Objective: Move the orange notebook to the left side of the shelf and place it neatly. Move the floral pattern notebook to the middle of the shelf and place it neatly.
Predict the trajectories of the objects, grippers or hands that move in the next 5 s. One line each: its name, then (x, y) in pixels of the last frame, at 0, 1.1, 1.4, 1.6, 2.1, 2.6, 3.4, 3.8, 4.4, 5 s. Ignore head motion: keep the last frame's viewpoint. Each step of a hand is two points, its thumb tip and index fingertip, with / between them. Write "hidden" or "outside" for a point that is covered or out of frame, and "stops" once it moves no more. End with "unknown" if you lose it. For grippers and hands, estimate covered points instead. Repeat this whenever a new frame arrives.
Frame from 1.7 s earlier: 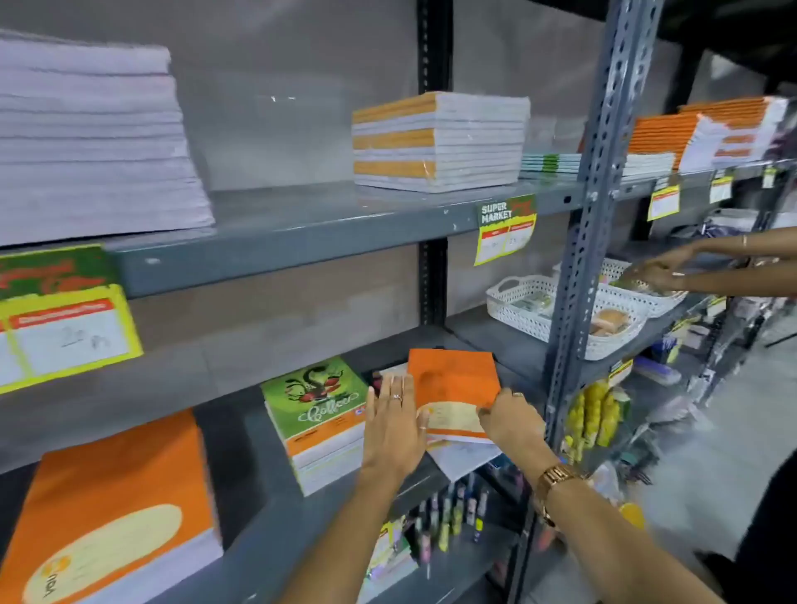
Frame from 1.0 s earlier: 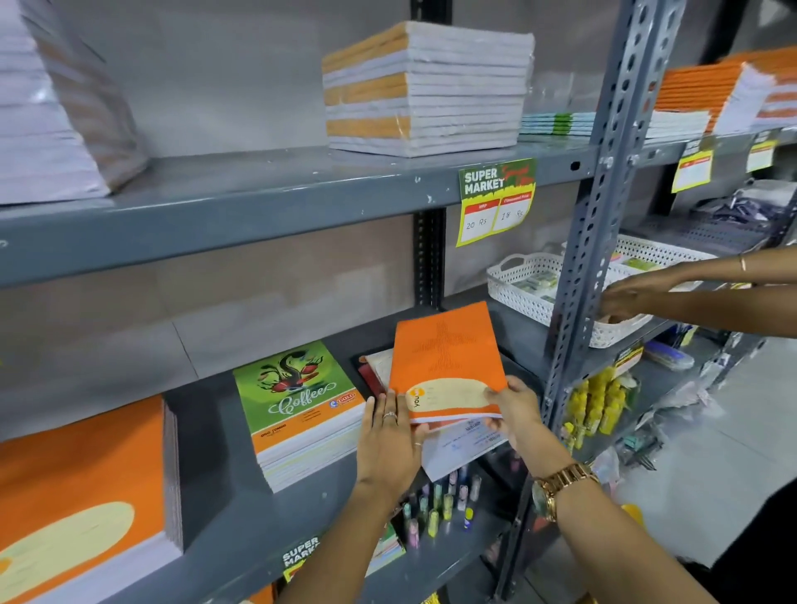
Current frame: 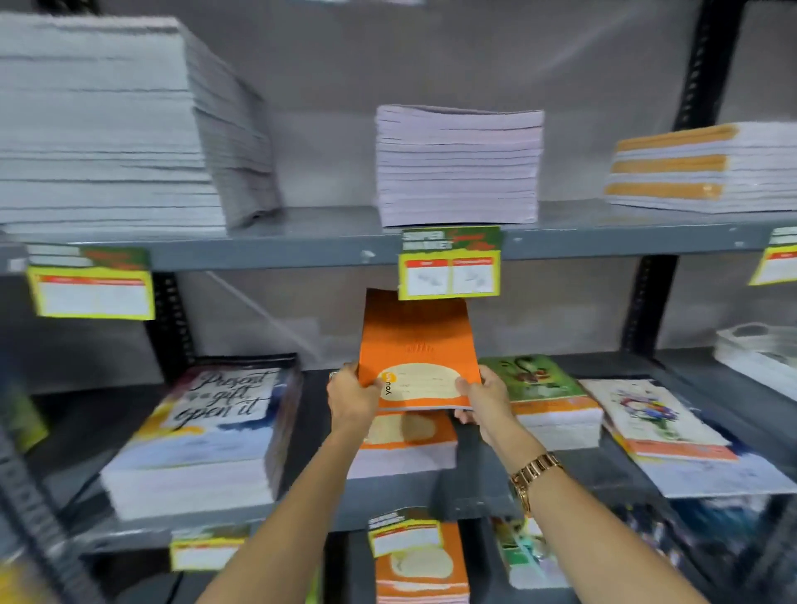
orange notebook: (418, 351) (389, 391) (390, 397) stops
floral pattern notebook: (654, 416) (654, 416) (654, 416) (654, 416) (654, 416) (654, 416) (661, 383) (607, 331) (572, 383) (572, 383)
left hand: (379, 380)/(373, 376) (357, 416)/(349, 411) (361, 422)/(352, 418) (357, 420)/(346, 420) (412, 382)/(397, 372) (577, 430)/(570, 406) (620, 496)/(610, 454) (577, 500)/(570, 455) (570, 511)/(555, 459) (631, 494)/(614, 450)
right hand: (459, 382)/(457, 374) (429, 409)/(429, 409) (425, 417)/(437, 422) (420, 417)/(436, 422) (510, 383)/(519, 376) (656, 425)/(707, 425) (693, 381)/(701, 383) (638, 338)/(641, 341) (583, 376)/(593, 381) (660, 427)/(691, 432)

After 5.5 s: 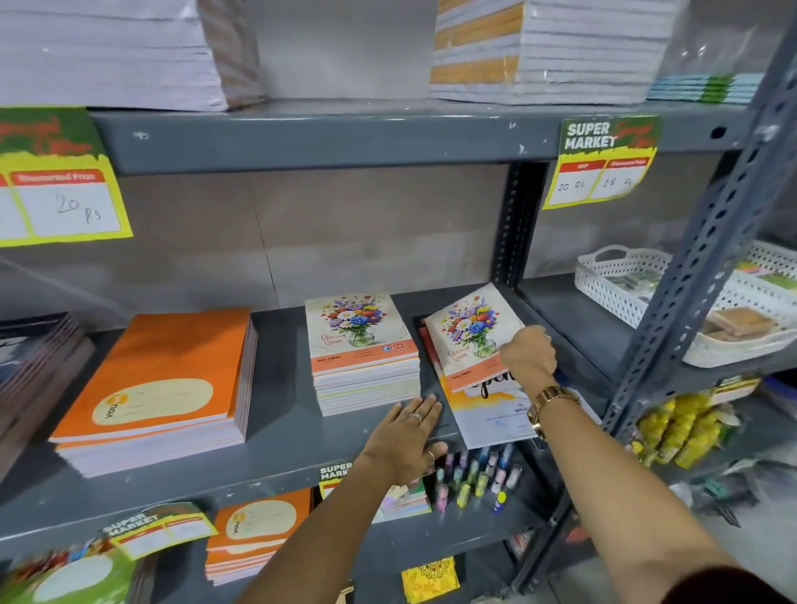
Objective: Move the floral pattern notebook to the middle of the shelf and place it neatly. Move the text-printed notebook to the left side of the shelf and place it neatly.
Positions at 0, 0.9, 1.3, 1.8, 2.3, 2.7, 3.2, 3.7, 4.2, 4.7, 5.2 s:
floral pattern notebook: (476, 335) (356, 323) stops
"Present is a gift" text-printed notebook: (492, 396) (492, 396) (492, 396) (492, 372) (498, 351) (415, 288) (109, 296) outside outside outside outside
left hand: (444, 441)/(439, 397) (400, 452)/(394, 410) (419, 430)/(410, 400) (471, 406)/(453, 404) (463, 389)/(466, 377) (358, 338)/(358, 321) (39, 358)/(38, 344) outside outside outside outside
right hand: (507, 349)/(537, 340) (398, 330)/(406, 327) (470, 333)/(480, 327) (535, 395)/(565, 400) (566, 368)/(574, 378) (485, 311)/(501, 315) (202, 305)/(227, 311) outside outside outside outside

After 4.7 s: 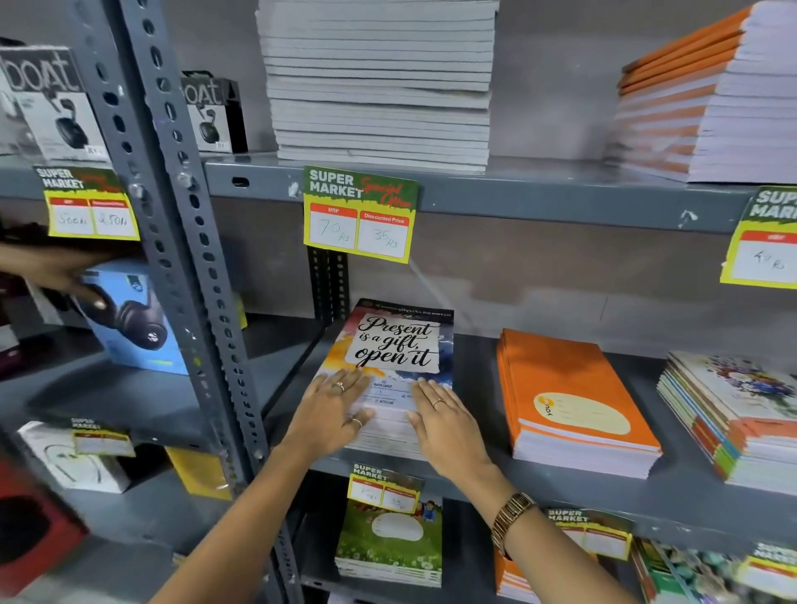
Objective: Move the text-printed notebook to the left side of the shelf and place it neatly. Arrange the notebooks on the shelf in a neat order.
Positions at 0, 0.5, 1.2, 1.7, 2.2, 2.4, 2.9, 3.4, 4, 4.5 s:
left hand: (371, 406)/(368, 369) (371, 406)/(370, 374) (431, 406)/(421, 371) (541, 435)/(526, 389) (538, 431)/(525, 394) (533, 435)/(528, 396) (533, 432)/(528, 402) (549, 434)/(528, 402) (725, 453)/(696, 406) (761, 448)/(726, 411)
right hand: (407, 409)/(412, 376) (412, 410)/(412, 380) (500, 408)/(506, 382) (587, 438)/(588, 404) (614, 441)/(601, 407) (619, 443)/(608, 407) (622, 477)/(613, 438) (632, 442)/(620, 406) outside outside

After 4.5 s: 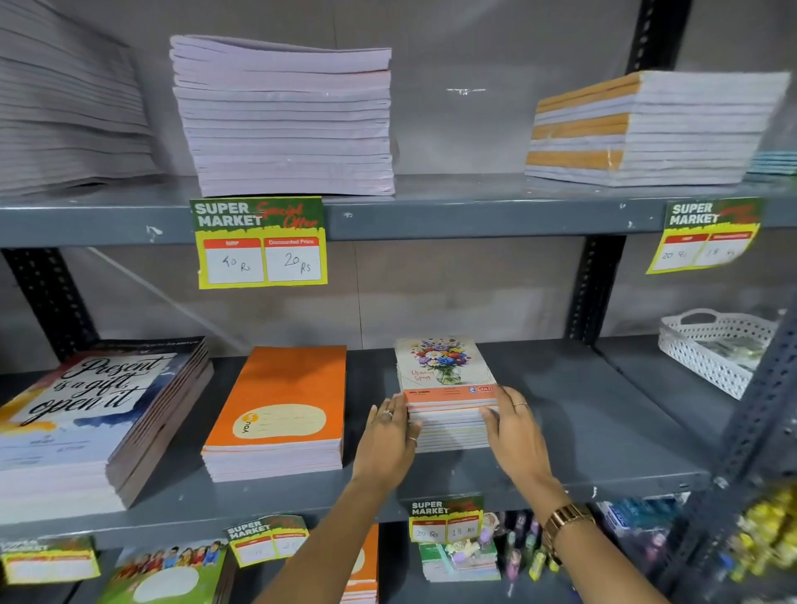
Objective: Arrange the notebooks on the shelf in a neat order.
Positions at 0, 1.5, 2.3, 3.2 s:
left hand: (417, 416)/(404, 388) (435, 434)/(409, 389) stops
right hand: (490, 407)/(495, 384) (503, 405)/(503, 381) (508, 408)/(499, 383) (509, 417)/(498, 391)

